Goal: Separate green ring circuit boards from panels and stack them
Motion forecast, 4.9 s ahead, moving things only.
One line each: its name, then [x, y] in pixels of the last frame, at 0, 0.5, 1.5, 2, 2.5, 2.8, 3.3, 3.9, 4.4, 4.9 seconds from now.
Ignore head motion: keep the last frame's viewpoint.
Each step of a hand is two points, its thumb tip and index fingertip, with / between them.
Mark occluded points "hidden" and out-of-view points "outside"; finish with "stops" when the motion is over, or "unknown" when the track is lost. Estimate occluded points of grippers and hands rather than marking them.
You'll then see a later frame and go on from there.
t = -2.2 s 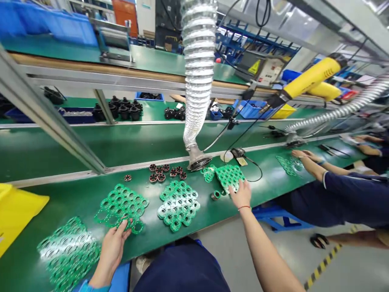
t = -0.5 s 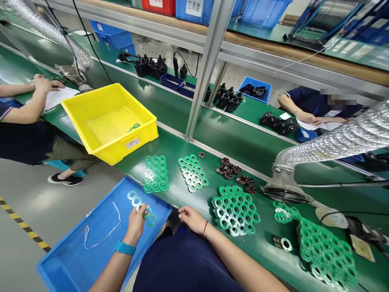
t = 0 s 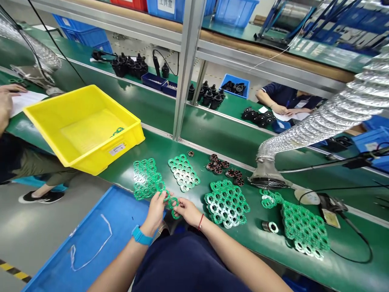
stack of green ring circuit board panels: [146, 178] [146, 178] [146, 178] [146, 182] [165, 176] [171, 177] [176, 175] [175, 176] [226, 194] [224, 191]
strip of green ring boards: [170, 201] [117, 177] [188, 174] hidden hidden hidden [197, 163] [207, 160] stops
left hand: [181, 189]/[181, 191] [77, 198]/[78, 191] [150, 189]/[140, 189] [154, 189]/[153, 189] [172, 183]/[170, 182] [176, 184]/[174, 183] [183, 182]/[180, 183] [178, 186]/[177, 184] [224, 194]/[226, 191] [223, 195]/[219, 191]
right hand: [186, 208]/[185, 206] [139, 176]/[136, 173] [201, 172]/[204, 171] [198, 177]/[205, 171] [195, 178]/[200, 174] [197, 176]/[200, 174] [209, 174]/[211, 168] [189, 183]/[191, 182] [229, 215]/[229, 212] [233, 209]/[233, 209]

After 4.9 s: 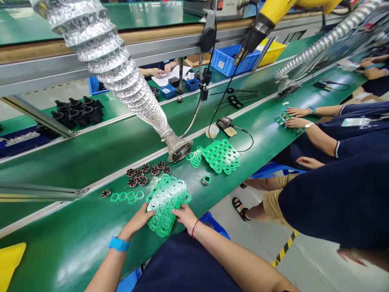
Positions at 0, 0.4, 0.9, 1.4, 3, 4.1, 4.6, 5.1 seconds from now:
stack of green ring circuit board panels: [165, 205] [167, 204] [204, 210] [217, 152] [274, 142] [253, 133] [265, 128] [265, 128]
thick stack of green ring circuit board panels: [221, 157] [221, 157] [221, 157] [221, 157] [221, 157] [221, 157] [221, 157] [236, 167]
left hand: [167, 210]/[167, 206] [168, 216]/[167, 207] [209, 219]/[206, 206] [226, 155]/[220, 151] [275, 149]/[264, 136] [259, 122]/[255, 123] [240, 133]/[233, 133] [234, 168]/[229, 168]
right hand: [184, 210]/[187, 206] [185, 215]/[192, 205] [224, 214]/[223, 203] [228, 164]/[231, 164] [300, 149]/[295, 137] [270, 132]/[262, 141] [281, 147]/[268, 155] unknown

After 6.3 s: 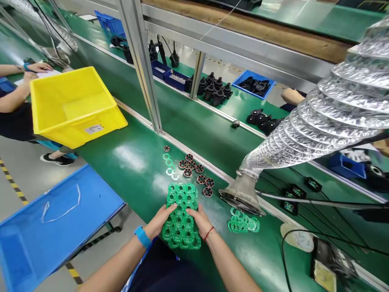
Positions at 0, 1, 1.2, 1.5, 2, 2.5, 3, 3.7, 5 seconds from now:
thick stack of green ring circuit board panels: [182, 216] [180, 211] [170, 199] [98, 208] [108, 210] [87, 207] stops
yellow plastic bin: [76, 107] [76, 107] [76, 107] [76, 107] [86, 112] [94, 139] [96, 147] [95, 144] [90, 143]
partial green ring circuit board panel: hidden hidden hidden [93, 114] [85, 118] [93, 127] [119, 149] [118, 149] [105, 140]
left hand: [191, 205]/[191, 207] [191, 216]/[185, 196] [178, 211]/[175, 193] [112, 205]/[120, 200] [116, 209]/[114, 213] [101, 126]/[103, 126] [133, 144]/[130, 141] [127, 143]/[120, 143] unknown
right hand: [201, 209]/[203, 203] [199, 220]/[204, 194] [182, 208]/[190, 193] [123, 197]/[138, 178] [116, 121]/[121, 126] [130, 153]/[139, 155] [127, 160]/[142, 164] [127, 162]/[137, 165] [131, 159]/[135, 159]

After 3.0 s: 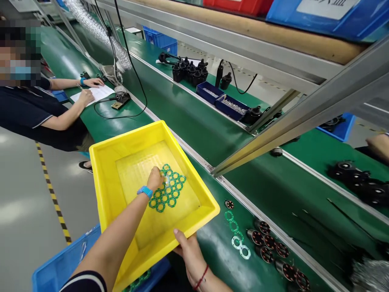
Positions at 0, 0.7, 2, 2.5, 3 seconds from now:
yellow plastic bin: [152, 199] [148, 197] [142, 196] [152, 205] [140, 225]
partial green ring circuit board panel: [167, 189] [165, 188] [168, 199] [177, 203] [178, 207]
left hand: [177, 177]/[172, 172] [171, 177]/[162, 173] unknown
right hand: [189, 227]/[195, 218] [186, 226]/[191, 222] [187, 214]/[187, 210] [207, 219]/[205, 211] [196, 250]/[195, 235]

